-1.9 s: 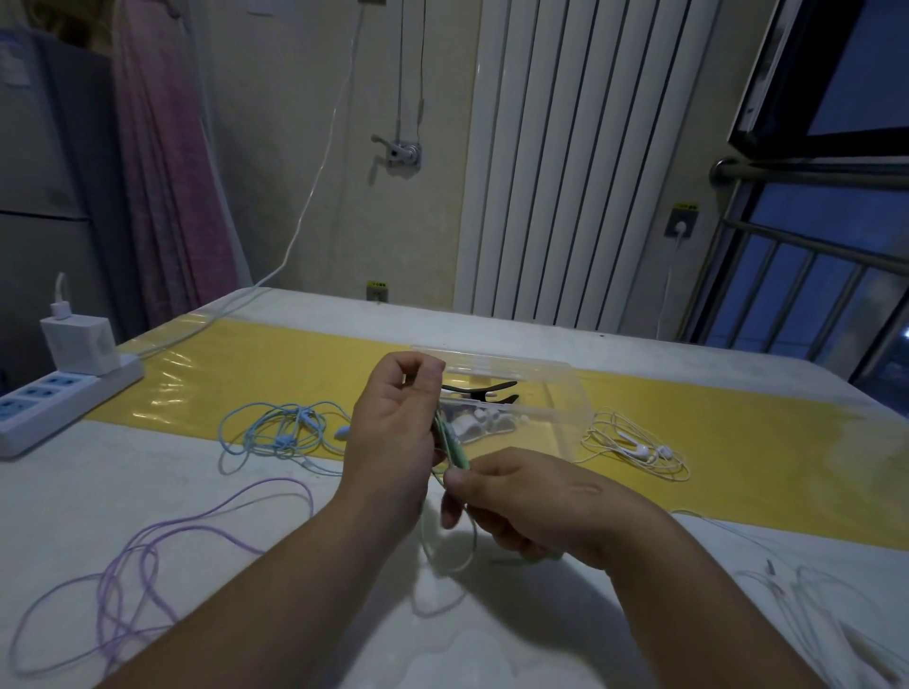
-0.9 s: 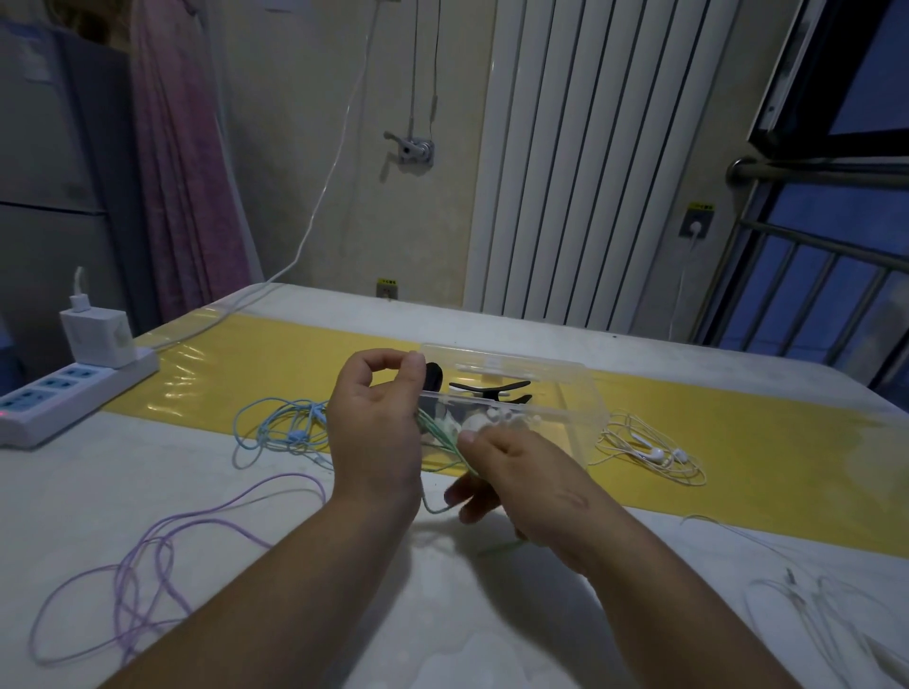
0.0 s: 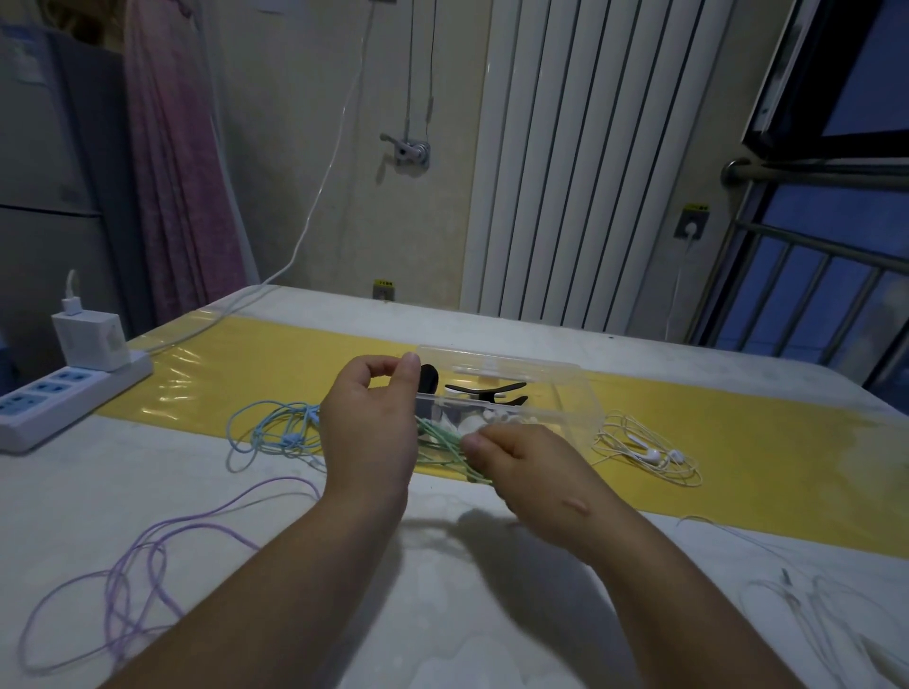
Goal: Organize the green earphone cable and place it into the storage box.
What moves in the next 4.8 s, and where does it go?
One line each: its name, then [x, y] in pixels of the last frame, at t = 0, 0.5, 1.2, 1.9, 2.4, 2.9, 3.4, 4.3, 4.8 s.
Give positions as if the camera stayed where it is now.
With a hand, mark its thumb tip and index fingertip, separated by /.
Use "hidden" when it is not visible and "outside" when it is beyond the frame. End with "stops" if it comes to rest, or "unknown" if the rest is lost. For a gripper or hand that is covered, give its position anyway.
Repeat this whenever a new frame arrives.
green earphones: [445, 446] [491, 428] [460, 435] [518, 457] [529, 478] [518, 523] [521, 540] [514, 545] [511, 539]
left hand: [409, 346]/[411, 370] [469, 398]/[476, 404] [446, 389]/[455, 396] [446, 412]/[469, 404] [464, 482]/[542, 437] [494, 497]/[534, 487] [508, 489]/[532, 497] [471, 480]/[519, 470] [491, 474]/[489, 449]
right hand: [461, 430]/[481, 474] [514, 406]/[505, 435] [482, 435]/[480, 474] [551, 467]/[537, 497] [539, 472]/[519, 497] [532, 501]/[523, 505] [537, 557]/[508, 555] [537, 554]/[514, 561] [538, 551]/[519, 549]

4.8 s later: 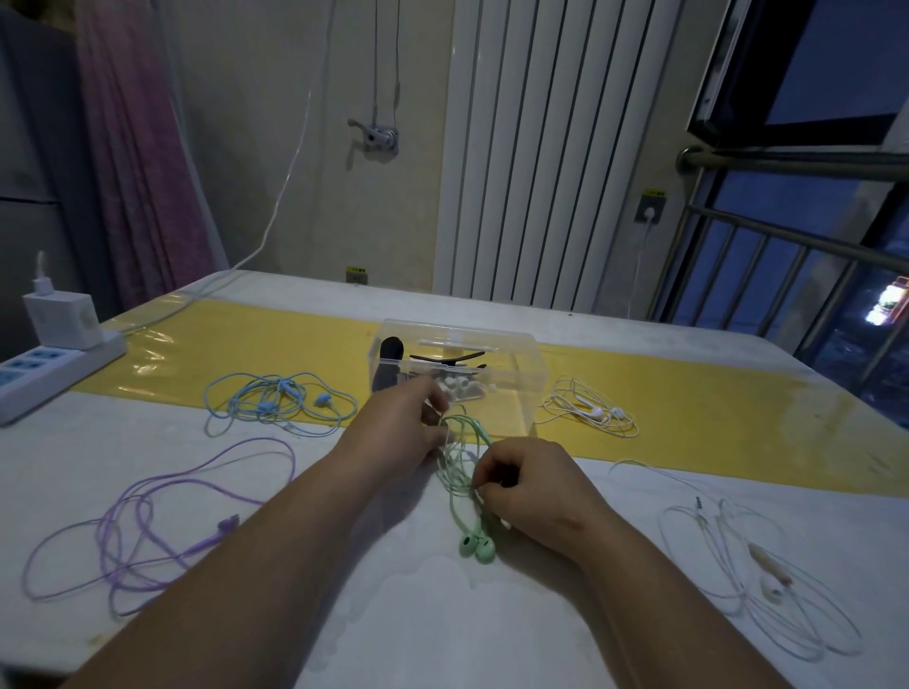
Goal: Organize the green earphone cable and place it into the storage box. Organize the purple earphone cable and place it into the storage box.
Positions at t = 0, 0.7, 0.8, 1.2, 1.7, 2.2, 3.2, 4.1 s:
purple earphones: [146, 526] [146, 526] [146, 526] [146, 526] [146, 526] [218, 540] [253, 531] [260, 468]
left hand: [450, 429]/[446, 406] [448, 404]/[434, 421] [447, 405]/[442, 416] [480, 412]/[479, 407] [385, 403]/[388, 402] [229, 448]/[236, 434] [264, 444]/[295, 434] [217, 356]/[217, 356]
right hand: [488, 489]/[472, 488] [507, 446]/[502, 446] [510, 444]/[504, 444] [522, 428]/[509, 429] [421, 421]/[409, 421] [245, 475]/[275, 439] [331, 407]/[349, 431] [260, 463]/[285, 458]

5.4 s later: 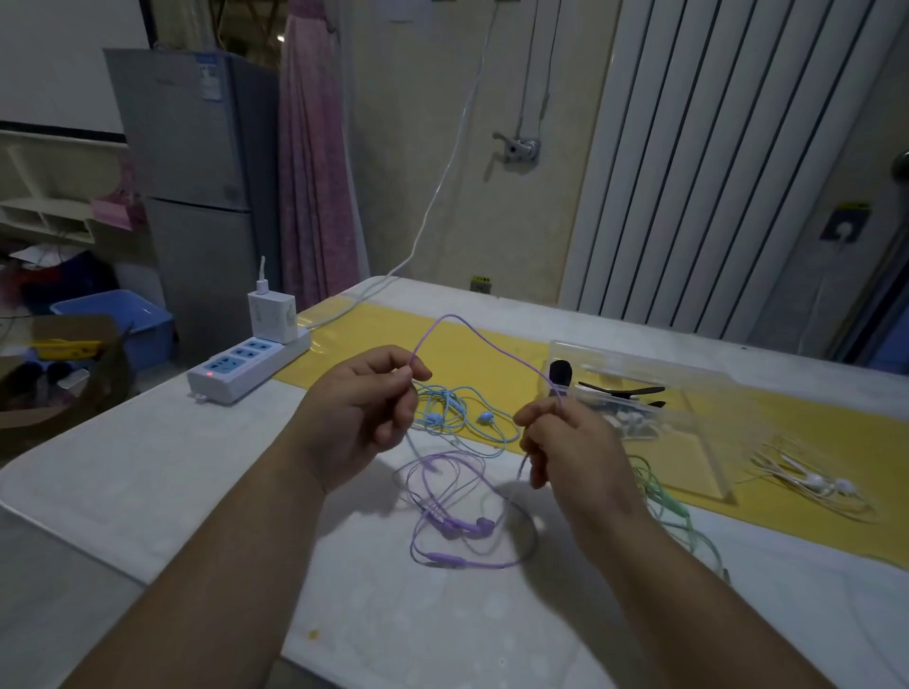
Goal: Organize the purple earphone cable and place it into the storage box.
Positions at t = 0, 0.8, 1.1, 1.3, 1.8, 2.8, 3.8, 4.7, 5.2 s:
purple earphones: [457, 500] [458, 507] [462, 509] [449, 492] [459, 497] [452, 484] [464, 474] [469, 472] [478, 459]
left hand: [412, 375]/[425, 378] [453, 404]/[431, 416] [473, 455]/[470, 454] [391, 365]/[387, 375] [425, 384]/[415, 434] [382, 356]/[395, 382] [380, 372]/[390, 382] [380, 345]/[391, 361] [396, 374]/[404, 331]
right hand: [529, 423]/[514, 425] [512, 404]/[514, 453] [488, 405]/[493, 454] [549, 419]/[563, 438] [532, 385]/[521, 413] [575, 397]/[582, 403] [556, 361]/[530, 396] [523, 386]/[519, 414] [524, 387]/[521, 415]

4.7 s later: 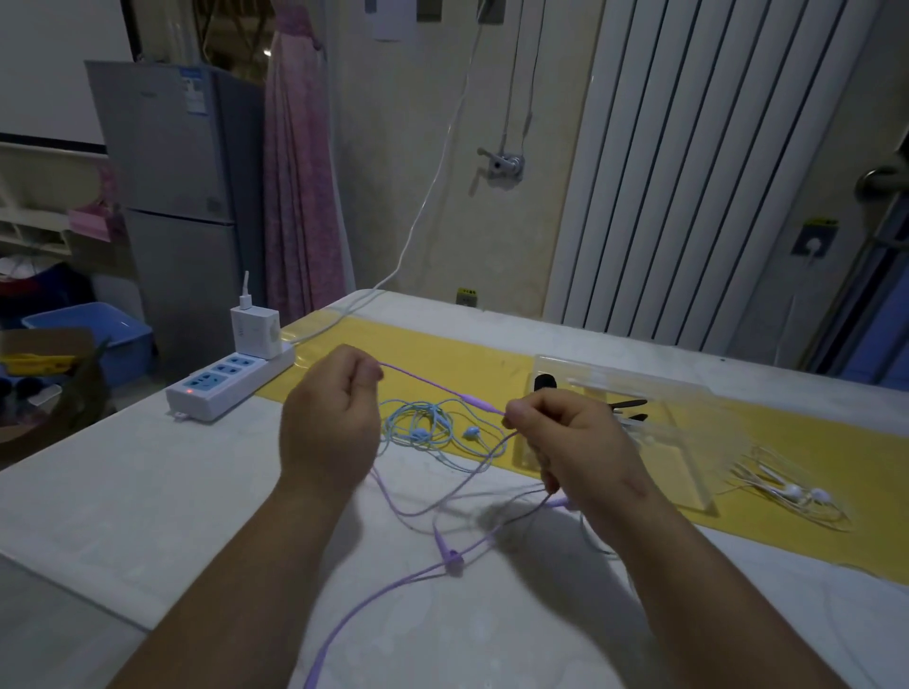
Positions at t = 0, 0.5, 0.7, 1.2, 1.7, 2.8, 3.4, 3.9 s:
purple earphones: [454, 490] [462, 478] [462, 479] [459, 467] [458, 471] [453, 446] [477, 471] [461, 450]
left hand: [365, 361]/[377, 377] [381, 390]/[390, 346] [468, 424]/[479, 425] [345, 351]/[360, 360] [375, 404]/[371, 416] [357, 395]/[352, 418] [479, 429]/[470, 441] [414, 422]/[418, 434]
right hand: [508, 402]/[505, 430] [509, 403]/[506, 431] [497, 408]/[496, 435] [526, 394]/[517, 418] [522, 407]/[508, 417] [545, 404]/[536, 405] [505, 416]/[495, 417] [526, 404]/[520, 424]

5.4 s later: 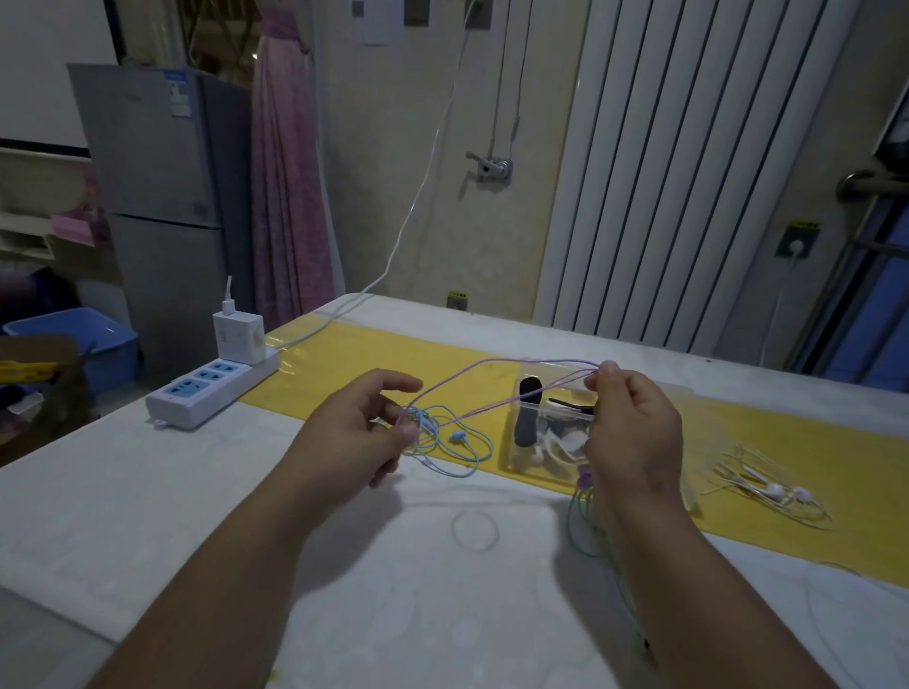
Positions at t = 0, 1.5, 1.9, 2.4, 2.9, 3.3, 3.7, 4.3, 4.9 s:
purple earphones: [497, 391] [431, 417] [440, 415] [435, 413] [432, 402] [435, 394] [441, 390] [402, 410] [442, 456]
left hand: [410, 427]/[422, 393] [387, 378]/[392, 382] [362, 330]/[372, 342] [327, 344]/[348, 367] [307, 337]/[328, 364] [315, 331]/[341, 351] [339, 336]/[360, 382] [297, 319]/[354, 307] [390, 371]/[381, 396]
right hand: [611, 358]/[577, 384] [447, 452]/[461, 484] [489, 399]/[495, 478] [485, 443]/[497, 480] [483, 419]/[507, 461] [504, 411]/[510, 446] [530, 397]/[523, 435] [454, 459]/[480, 511] [494, 423]/[488, 438]

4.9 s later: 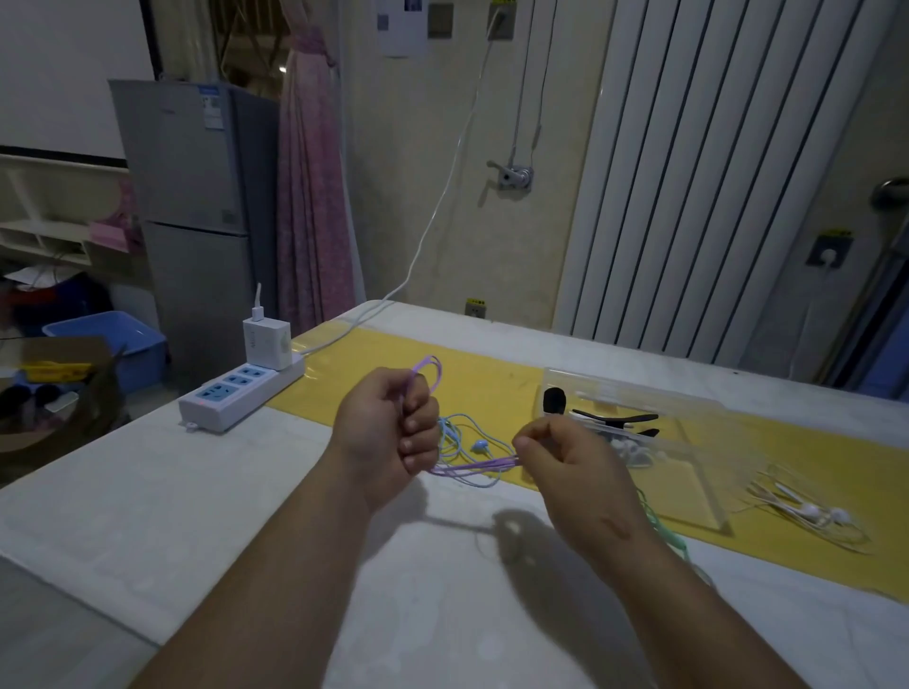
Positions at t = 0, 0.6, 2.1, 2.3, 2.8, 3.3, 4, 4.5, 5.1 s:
purple earphones: [466, 466] [491, 472] [513, 447] [511, 447] [500, 442] [479, 439] [469, 428] [530, 391] [546, 519]
left hand: [415, 380]/[406, 405] [483, 431]/[451, 452] [487, 414]/[475, 430] [484, 417]/[479, 427] [458, 405]/[470, 402] [451, 397]/[464, 394] [434, 386]/[447, 382] [474, 422]/[507, 390] [529, 494]/[559, 500]
right hand: [518, 434]/[513, 449] [509, 432]/[503, 426] [557, 417]/[541, 439] [560, 429]/[532, 422] [525, 458]/[517, 465] [496, 464]/[485, 495] [487, 436]/[487, 481] [545, 403]/[540, 445] [554, 530]/[546, 515]

